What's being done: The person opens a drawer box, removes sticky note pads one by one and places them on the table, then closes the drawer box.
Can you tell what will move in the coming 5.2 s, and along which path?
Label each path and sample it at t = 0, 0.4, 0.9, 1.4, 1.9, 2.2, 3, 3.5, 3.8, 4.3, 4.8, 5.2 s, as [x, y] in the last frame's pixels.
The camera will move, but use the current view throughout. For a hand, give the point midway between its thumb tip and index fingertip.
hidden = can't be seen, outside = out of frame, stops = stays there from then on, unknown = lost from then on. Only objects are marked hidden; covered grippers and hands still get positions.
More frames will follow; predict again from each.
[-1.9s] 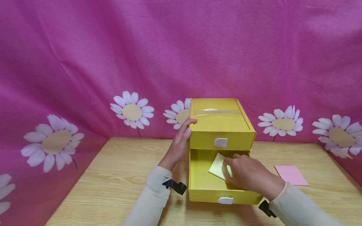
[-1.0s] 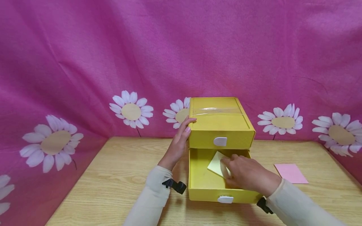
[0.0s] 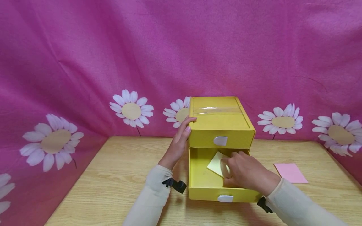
pale yellow sticky note pad: [219, 165] [219, 166] [218, 164] [219, 165] [221, 164] [223, 164] [228, 166] [235, 167] [238, 167] [246, 168] [252, 168] [260, 166]
right hand: [228, 174] [227, 175] [228, 174] [228, 173] [230, 172] [231, 172] [238, 176] [245, 177] [248, 176] [255, 176] [259, 174] [266, 173]

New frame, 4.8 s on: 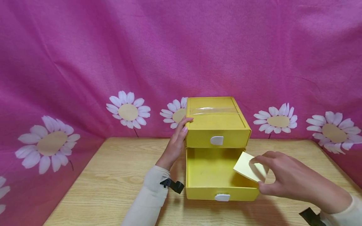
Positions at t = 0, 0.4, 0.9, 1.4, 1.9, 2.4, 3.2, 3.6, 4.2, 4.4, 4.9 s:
pale yellow sticky note pad: [248, 166] [256, 165] [267, 163] [268, 164] [263, 168] [263, 169] [263, 171] stops
right hand: [255, 172] [261, 171] [271, 167] [270, 168] [265, 170] [264, 171] [265, 179] [266, 182] [264, 183] stops

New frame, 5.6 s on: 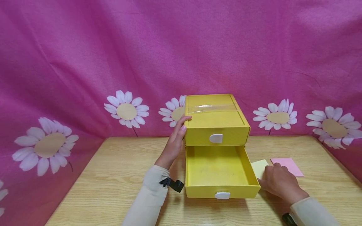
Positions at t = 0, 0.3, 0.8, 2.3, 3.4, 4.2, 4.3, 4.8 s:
right hand: [263, 178] [263, 177] [262, 177] [261, 176] [262, 176] [258, 163] [257, 162] [254, 158]

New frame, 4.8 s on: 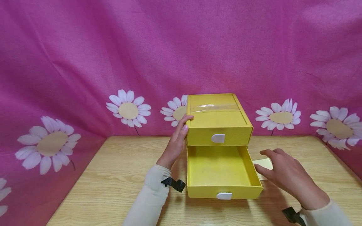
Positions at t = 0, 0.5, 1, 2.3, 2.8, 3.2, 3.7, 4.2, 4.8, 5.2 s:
yellow drawer with white tab handle: [221, 175] [221, 175] [221, 175] [221, 175] [221, 175] [221, 175] [221, 174] [220, 173] [219, 170] [219, 166]
right hand: [256, 158] [256, 155] [249, 157] [238, 183] [231, 195] [229, 197] [229, 195] [229, 192] [228, 187] [226, 179]

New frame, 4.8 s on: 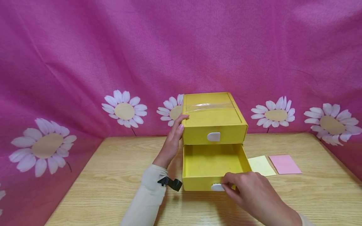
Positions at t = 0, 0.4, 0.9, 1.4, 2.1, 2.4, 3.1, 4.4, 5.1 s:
yellow drawer with white tab handle: [215, 168] [215, 164] [215, 161] [215, 161] [214, 159] [214, 159] [214, 157] [213, 153] [213, 152]
right hand: [223, 184] [222, 177] [223, 174] [221, 173] [221, 170] [220, 169] [220, 165] [218, 158] [218, 154]

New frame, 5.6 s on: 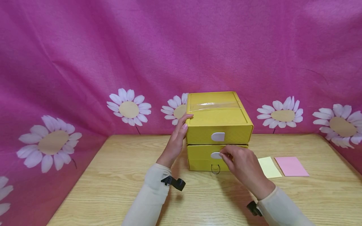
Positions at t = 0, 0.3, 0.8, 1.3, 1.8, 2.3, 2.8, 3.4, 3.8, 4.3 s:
right hand: [221, 153] [221, 153] [221, 152] [221, 152] [221, 151] [223, 154] [222, 161] [218, 169] stops

